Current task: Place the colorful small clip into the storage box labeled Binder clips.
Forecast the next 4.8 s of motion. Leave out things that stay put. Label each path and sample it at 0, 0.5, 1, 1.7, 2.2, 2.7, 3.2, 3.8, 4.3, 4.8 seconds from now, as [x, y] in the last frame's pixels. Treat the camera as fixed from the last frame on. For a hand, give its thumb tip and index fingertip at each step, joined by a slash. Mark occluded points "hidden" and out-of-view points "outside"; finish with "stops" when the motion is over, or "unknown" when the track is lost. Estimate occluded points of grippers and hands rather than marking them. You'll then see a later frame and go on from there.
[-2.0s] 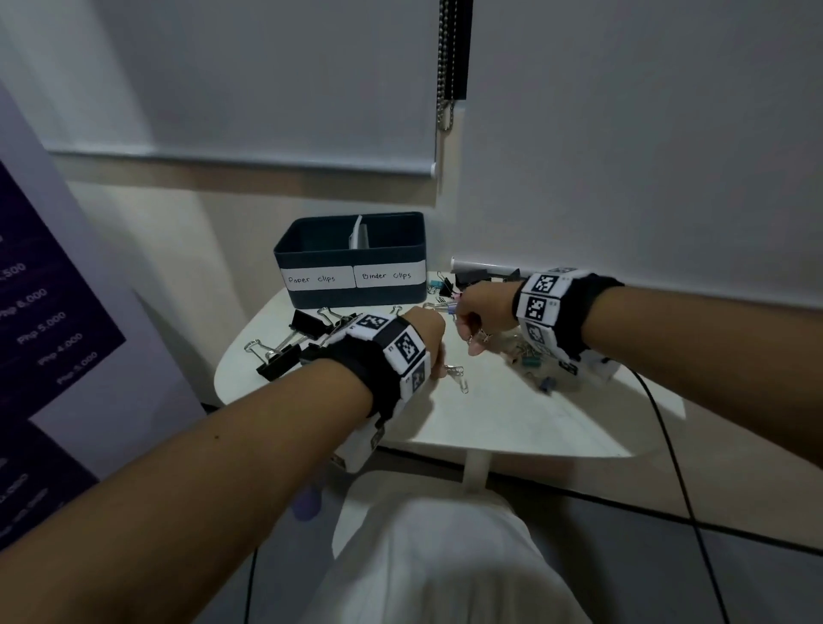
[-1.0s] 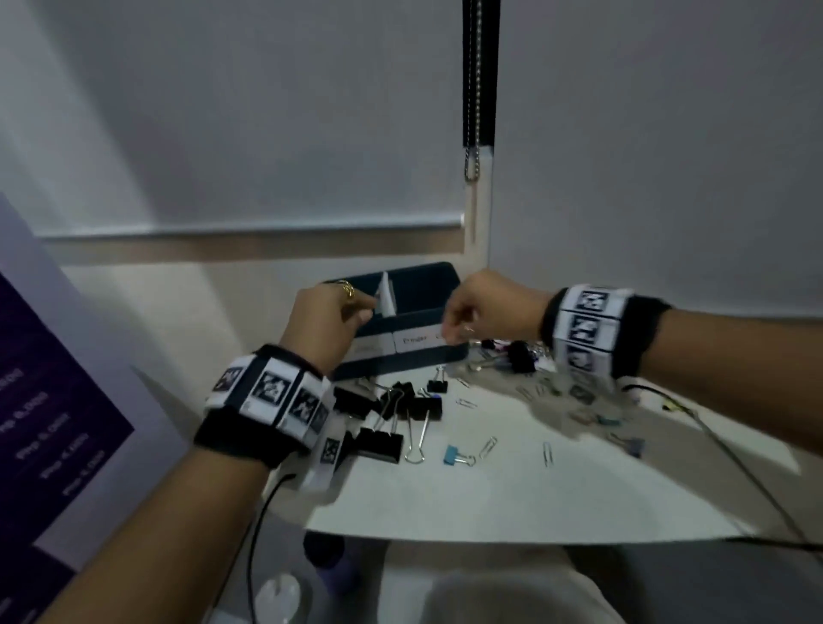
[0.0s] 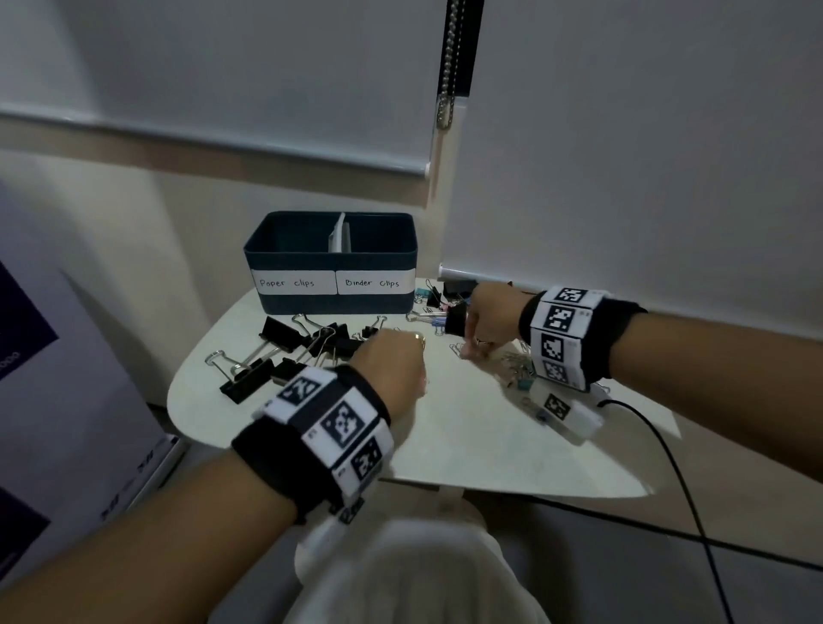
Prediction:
small teal binder clip: hidden hidden hidden hidden hidden hidden hidden [531, 384] [531, 384] [502, 402]
left hand: [405, 375]/[413, 371] [401, 344]/[396, 340] [399, 343]/[410, 347] [322, 230]/[323, 243] [288, 226]/[306, 227] [264, 281]/[280, 240] [268, 275]/[281, 234] [484, 415]/[504, 375] [523, 404]/[501, 396] [538, 442]/[524, 398]
right hand: [472, 339]/[472, 335] [478, 335]/[484, 341] [453, 340]/[455, 334] [376, 226]/[379, 239] [339, 245]/[335, 236] [487, 348]/[482, 369] [310, 234]/[311, 233] [573, 417]/[553, 398] [583, 392]/[565, 364] [571, 392]/[557, 349]

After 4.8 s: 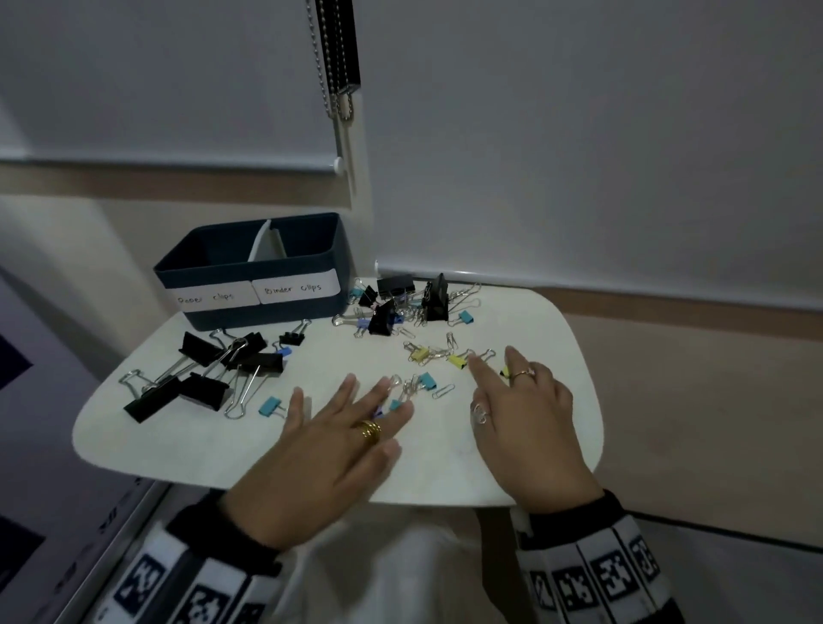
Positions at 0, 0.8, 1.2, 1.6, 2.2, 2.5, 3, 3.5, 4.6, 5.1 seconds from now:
small teal binder clip: [395, 405] [348, 415] [341, 417] [335, 418] stops
small purple binder clip: [378, 414] [332, 413] [321, 413] [307, 407] stops
small teal binder clip: [427, 381] [427, 381] [427, 381] [427, 381] [427, 381] [427, 381] [427, 381] [487, 365] hidden [451, 353]
silver paper clip: [444, 391] [355, 401] [352, 411] [311, 344] [185, 244] hidden hidden hidden hidden hidden
left hand: [397, 451]/[422, 399] [325, 462]/[368, 415] [300, 459]/[347, 423] [230, 430]/[290, 367] [175, 365]/[200, 342] [238, 404]/[269, 380] [380, 379]/[397, 377] [435, 347]/[417, 346] [371, 365]/[373, 357] [398, 329]/[392, 323]
right hand: [481, 388]/[472, 342] [371, 399]/[352, 374] [381, 400]/[372, 401] [351, 343]/[348, 348] [210, 249]/[216, 240] [415, 303]/[405, 311] [466, 392]/[426, 393] [501, 358]/[480, 353] [454, 365]/[443, 373] [489, 347]/[446, 339]

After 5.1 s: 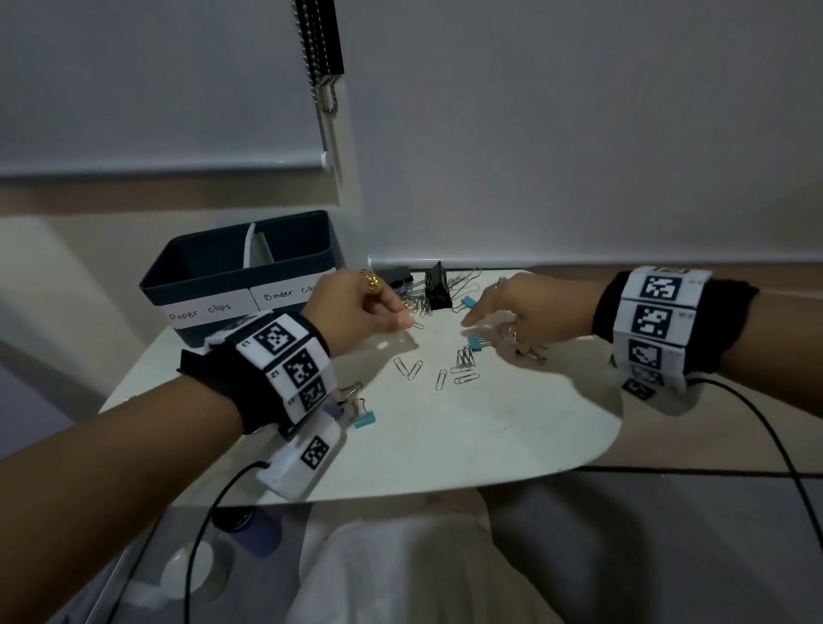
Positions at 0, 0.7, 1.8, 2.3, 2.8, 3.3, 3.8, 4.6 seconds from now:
left hand: [413, 321]/[406, 317] [452, 370]/[400, 385] [430, 367]/[426, 361] [198, 248]/[180, 260] [230, 295]/[229, 266] [206, 303]/[210, 255] [178, 309]/[178, 267] [336, 410]/[341, 356]
right hand: [502, 329]/[457, 326] [489, 348]/[468, 351] [477, 360]/[472, 359] [228, 225]/[252, 231] [399, 298]/[385, 314] [462, 351]/[451, 371] [212, 245]/[219, 245] [382, 340]/[384, 307]

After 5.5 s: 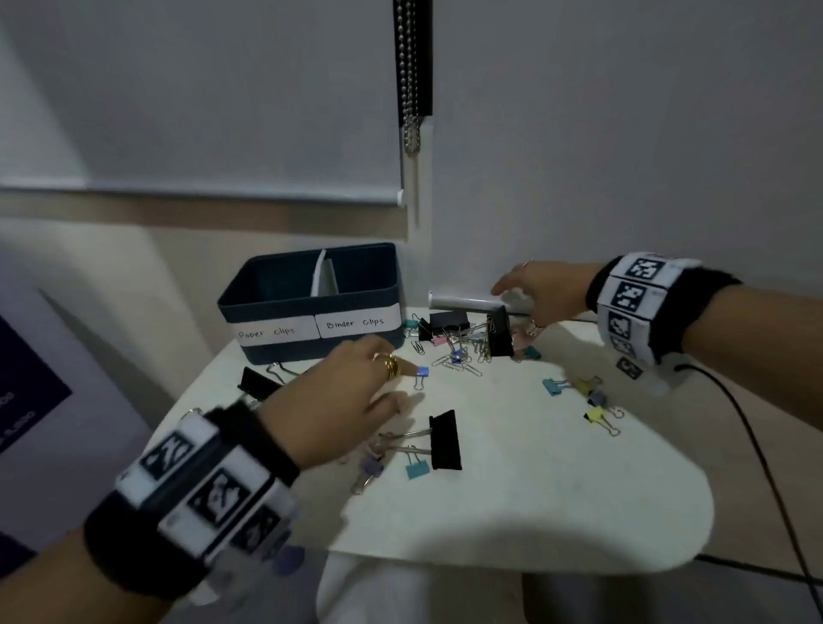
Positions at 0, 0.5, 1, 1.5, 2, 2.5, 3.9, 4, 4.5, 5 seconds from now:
large black binder clip: [499, 331] [498, 313] [501, 317] [511, 313] [536, 349] [553, 434] stops
large black binder clip: hidden [492, 348] [497, 362] [493, 353] [546, 472] stops
left hand: [413, 388]/[420, 371] [487, 322]/[476, 328] [486, 323]/[484, 320] [303, 260]/[300, 253] [314, 280]/[324, 277] [393, 323]/[413, 299] [433, 354]/[424, 343] [438, 340]/[441, 333] [481, 364]/[485, 373] [409, 296]/[401, 301]
right hand: [513, 336]/[495, 291] [506, 331]/[488, 310] [496, 340]/[494, 310] [523, 333]/[504, 300] [546, 385]/[520, 340] [546, 394]/[527, 373] [487, 355]/[469, 352] [496, 355]/[477, 354] [524, 368]/[515, 378] [453, 311]/[450, 312]

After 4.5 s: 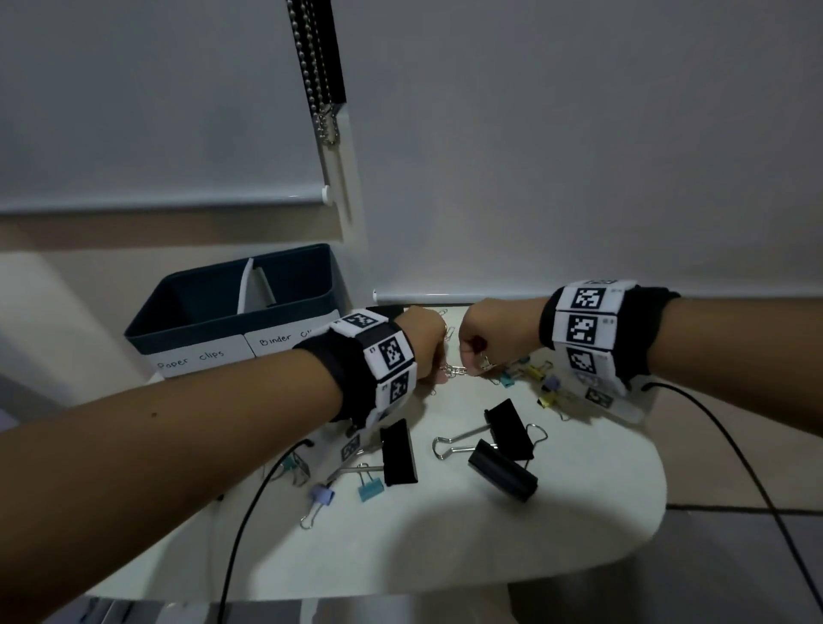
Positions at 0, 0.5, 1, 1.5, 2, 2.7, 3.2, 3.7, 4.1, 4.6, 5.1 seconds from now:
large black binder clip: [389, 317] [389, 317] [389, 317] [389, 317] [389, 317] hidden hidden hidden [391, 314] [447, 301] [484, 304]
small blue binder clip: [367, 379] [367, 379] [367, 379] [367, 379] [336, 392] hidden hidden hidden [330, 392] stops
small light blue binder clip: hidden hidden hidden hidden hidden [421, 353] [421, 353] [407, 360] [332, 355] [360, 364] hidden
left hand: [431, 361]/[436, 370] [344, 300]/[337, 306] [169, 309]/[151, 308] [307, 367]/[354, 362] [309, 393]/[317, 390] [390, 344]/[382, 341] [412, 348]/[407, 338] [407, 358]/[407, 349] [331, 350]/[338, 343] [360, 355]/[362, 351] [349, 337]/[359, 344]
right hand: [475, 360]/[467, 372] [394, 311]/[391, 312] [195, 305]/[215, 295] [418, 339]/[389, 350] [424, 366]/[392, 376] [468, 335]/[450, 346] [453, 329]/[453, 333] [421, 295]/[397, 301] [409, 324]/[385, 315] [450, 314]/[440, 288] [475, 329]/[502, 314]

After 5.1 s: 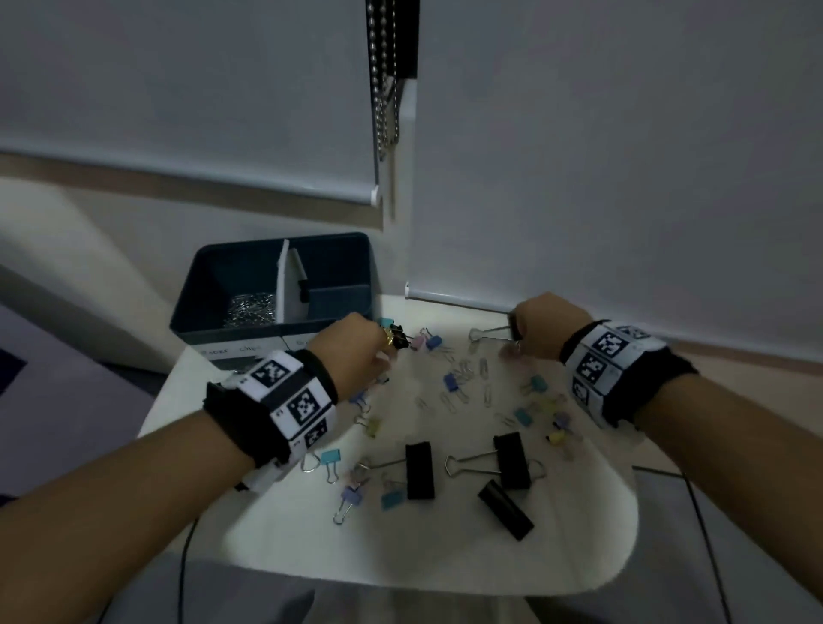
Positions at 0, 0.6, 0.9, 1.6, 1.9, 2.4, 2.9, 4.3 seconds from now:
left hand: [382, 351]/[389, 350] [408, 355]/[411, 346] [403, 348]/[417, 337] [350, 386]/[354, 388] [345, 413]/[375, 389] [432, 389]/[441, 351] [440, 362]/[446, 359] [430, 381]/[441, 366]
right hand: [501, 349]/[531, 341] [436, 331]/[432, 334] [455, 344]/[440, 326] [420, 374]/[411, 370] [489, 377]/[459, 348] [503, 392]/[476, 361] [518, 381]/[491, 364] [494, 367]/[482, 357]

